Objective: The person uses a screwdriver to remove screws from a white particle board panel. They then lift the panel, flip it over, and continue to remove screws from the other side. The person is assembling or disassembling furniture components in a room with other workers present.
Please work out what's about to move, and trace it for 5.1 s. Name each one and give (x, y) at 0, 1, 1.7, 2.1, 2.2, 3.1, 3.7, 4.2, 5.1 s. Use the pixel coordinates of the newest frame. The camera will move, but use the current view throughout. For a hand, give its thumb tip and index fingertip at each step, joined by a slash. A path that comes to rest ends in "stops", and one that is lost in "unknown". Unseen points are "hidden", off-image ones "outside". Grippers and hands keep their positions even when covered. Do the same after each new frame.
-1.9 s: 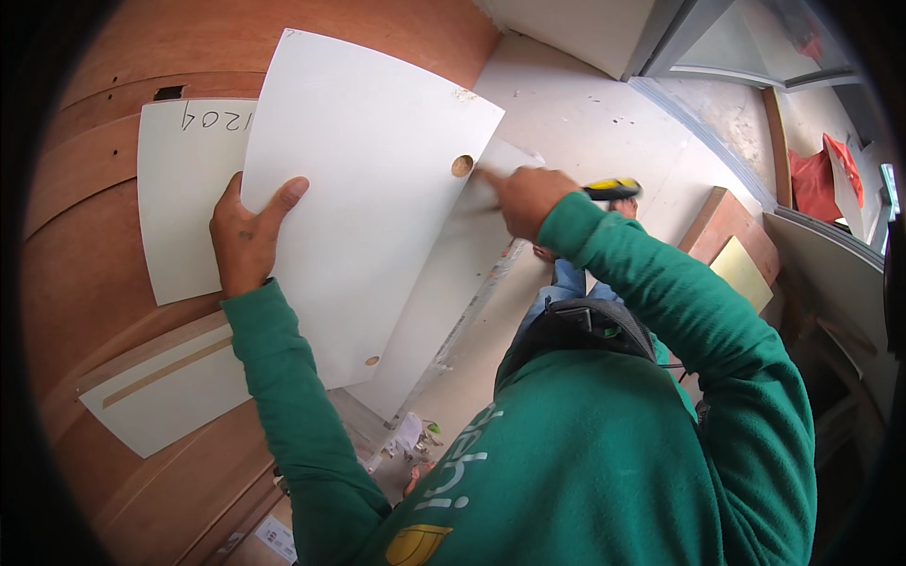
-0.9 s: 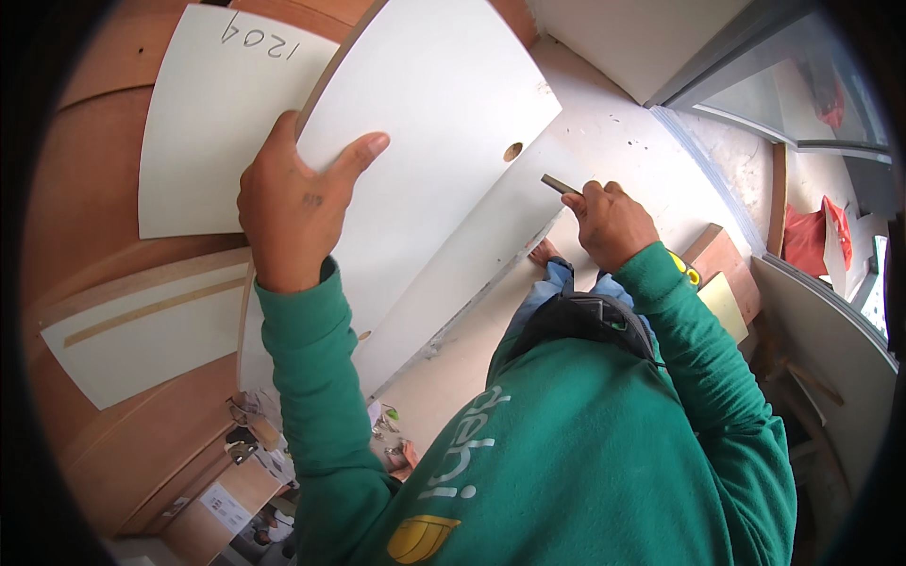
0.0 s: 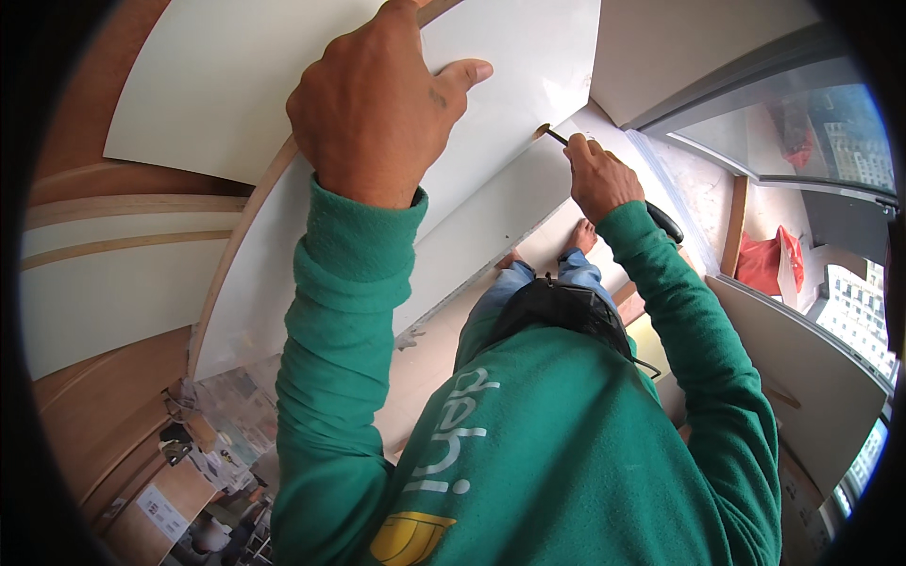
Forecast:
white cabinet door panel with two round hinge holes: (429, 153) (448, 154) (466, 135) (479, 125) (481, 125) (477, 108) (457, 110) (454, 111) (459, 116)
metal file with black and yellow handle: (616, 183) (618, 177) (568, 217) (555, 209) (560, 213) (556, 213) (574, 210) (579, 190) (592, 187)
left hand: (483, 72)/(404, 28) (487, 85)/(401, 39) (478, 84)/(402, 53) (485, 93)/(385, 48) (483, 96)/(380, 51) (454, 78)/(383, 52) (443, 65)/(350, 39) (439, 61)/(360, 30) (462, 72)/(383, 40)
right hand: (573, 159)/(579, 154) (576, 157)/(579, 153) (541, 163)/(541, 175) (523, 159)/(526, 174) (526, 157)/(534, 171) (526, 164)/(536, 174) (550, 170)/(546, 180) (539, 150)/(546, 171) (554, 157)/(560, 171)

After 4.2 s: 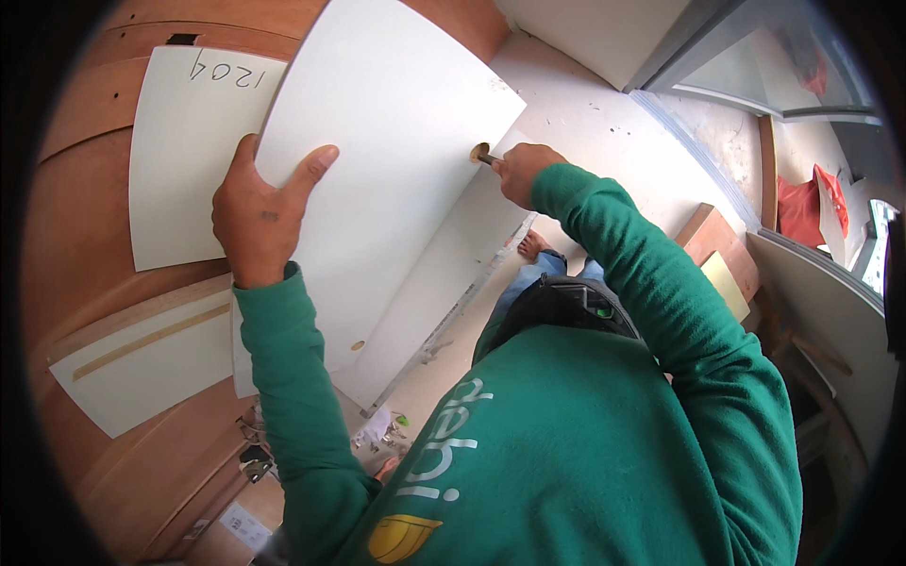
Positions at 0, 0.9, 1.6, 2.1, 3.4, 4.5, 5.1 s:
white cabinet door panel with two round hinge holes: (368, 180) (367, 189) (365, 194) (354, 247) (334, 343) (316, 368) (319, 373)
metal file with black and yellow handle: (549, 191) (562, 185) (577, 126) (613, 201) (442, 368) (424, 364) (417, 368)
left hand: (330, 149)/(267, 141) (347, 155)/(284, 146) (360, 162)/(285, 153) (315, 243)/(266, 197) (288, 349)/(256, 323) (278, 364)/(251, 336) (284, 368)/(255, 339)
right hand: (494, 163)/(513, 179) (512, 165)/(527, 176) (513, 146)/(522, 140) (570, 185)/(580, 191) (402, 351)/(418, 352) (386, 339)/(401, 346) (381, 345)/(402, 346)

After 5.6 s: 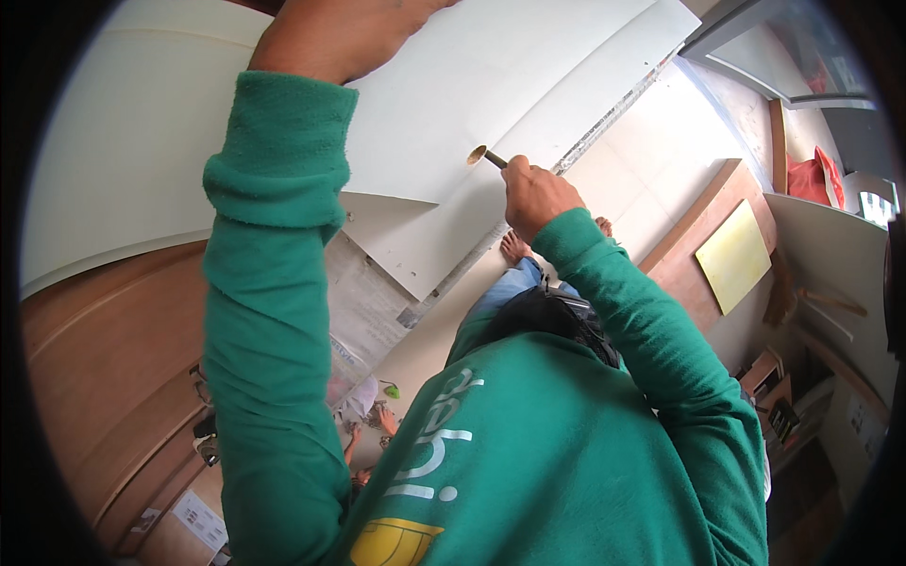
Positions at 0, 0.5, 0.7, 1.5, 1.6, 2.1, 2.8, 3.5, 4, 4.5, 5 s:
white cabinet door panel with two round hinge holes: (503, 50) (497, 60) (500, 58) (495, 60) (498, 60) (497, 57) (473, 67) (481, 55) (476, 56) (487, 55) (487, 61)
metal file with black and yellow handle: (549, 205) (528, 215) (525, 215) (535, 208) (537, 208) (526, 213) (526, 210) (540, 205) (522, 212) (538, 205) (522, 213)
right hand: (519, 185)/(524, 186) (496, 185)/(503, 186) (493, 186)/(501, 187) (505, 181)/(512, 184) (510, 182)/(516, 185) (501, 190)/(505, 191) (499, 186)/(507, 190) (511, 183)/(519, 183) (489, 180)/(502, 188) (498, 170)/(516, 180) (497, 185)/(504, 188)

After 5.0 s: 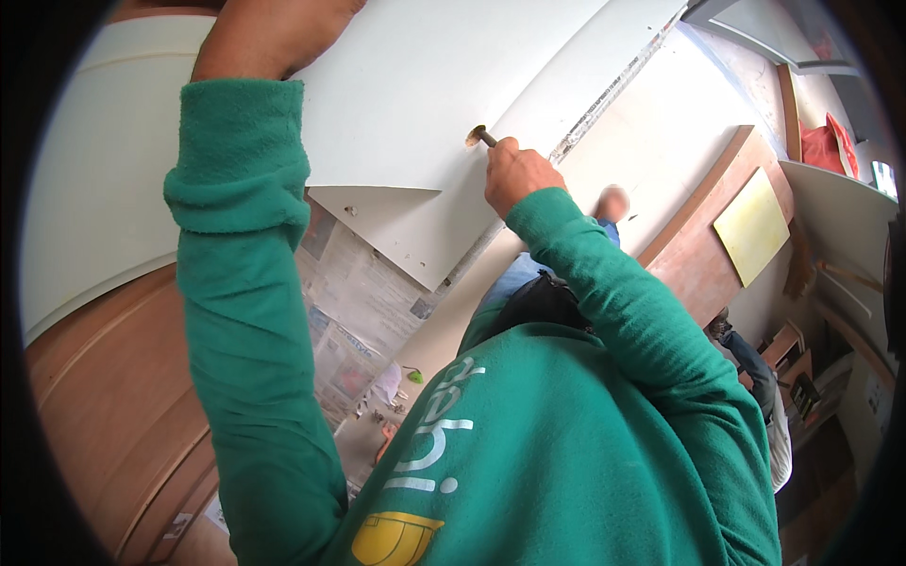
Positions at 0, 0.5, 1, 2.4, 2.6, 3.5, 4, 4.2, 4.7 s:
white cabinet door panel with two round hinge holes: (474, 35) (487, 23) (490, 24) (484, 30) (480, 31) (500, 20) (492, 21) (487, 22) (478, 31)
metal file with black and yellow handle: (532, 192) (528, 193) (519, 221) (525, 200) (521, 212) (516, 224) (511, 226) (514, 224) (560, 234)
right hand: (503, 166)/(511, 168) (489, 159)/(496, 169) (473, 157)/(478, 180) (484, 156)/(502, 170) (477, 156)/(491, 177) (474, 159)/(484, 169) (467, 158)/(477, 179) (470, 154)/(482, 165) (520, 176)/(508, 197)

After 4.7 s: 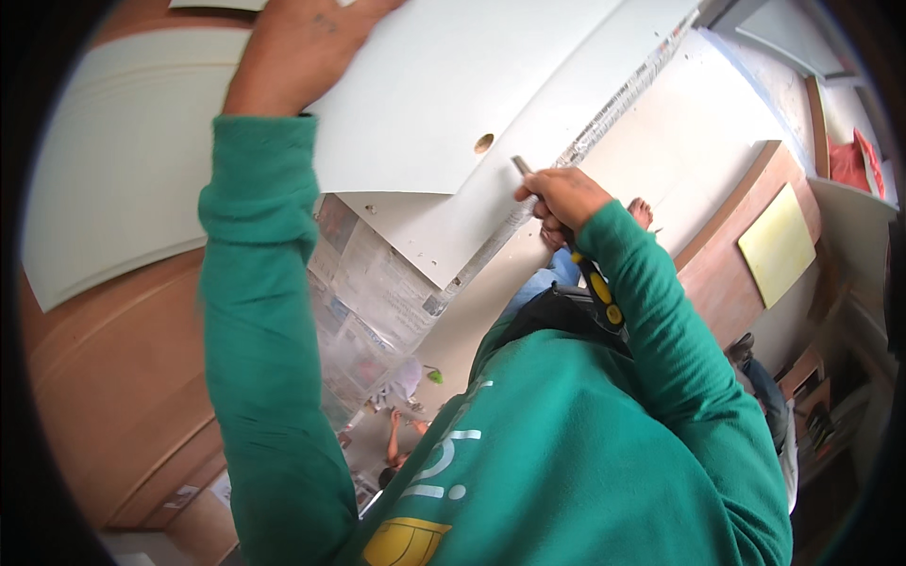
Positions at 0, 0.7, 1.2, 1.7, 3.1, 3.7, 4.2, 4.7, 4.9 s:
white cabinet door panel with two round hinge holes: (474, 42) (465, 39) (459, 47) (457, 56) (438, 69) (455, 56) stops
metal file with black and yellow handle: (568, 238) (600, 164) (598, 142) (574, 160) (575, 170) (578, 170) (573, 188) (568, 181) (570, 188)
left hand: outside (360, 32)/(308, 13) (359, 37)/(310, 19) (359, 42)/(309, 27) (357, 46)/(308, 37) (362, 40)/(310, 33) (371, 40)/(315, 30) (363, 50)/(308, 41) (369, 50)/(312, 39)
right hand: (532, 179)/(520, 198) (552, 143)/(565, 141) (544, 127)/(557, 123) (523, 141)/(534, 134) (537, 151)/(548, 150) (537, 149)/(554, 149) (524, 165)/(535, 160) (531, 157)/(545, 158) (525, 165)/(538, 167)

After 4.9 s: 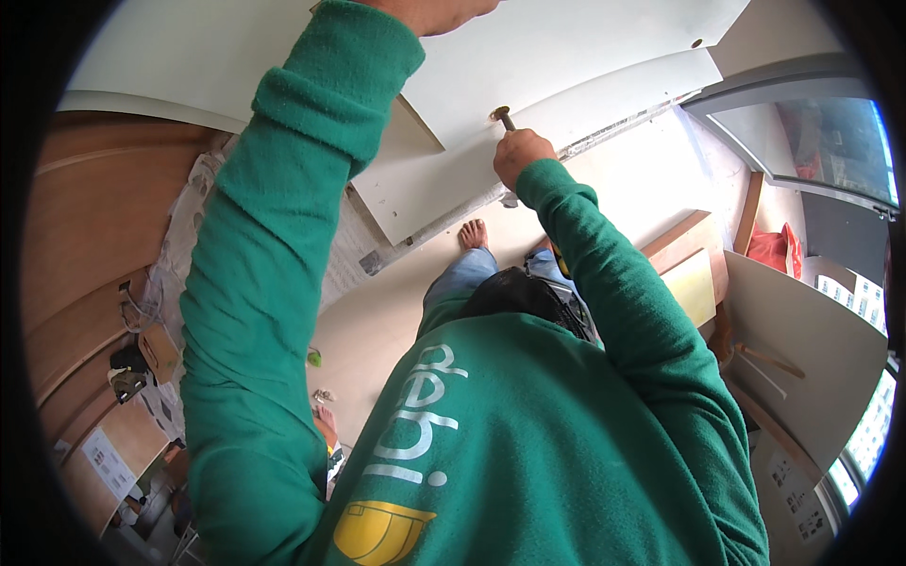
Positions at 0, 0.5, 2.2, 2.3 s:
metal file with black and yellow handle: (535, 187) (550, 172) (527, 197) (527, 196)
right hand: (502, 152)/(509, 159) (520, 142)/(525, 150) (492, 149)/(498, 156) (490, 142)/(492, 154)

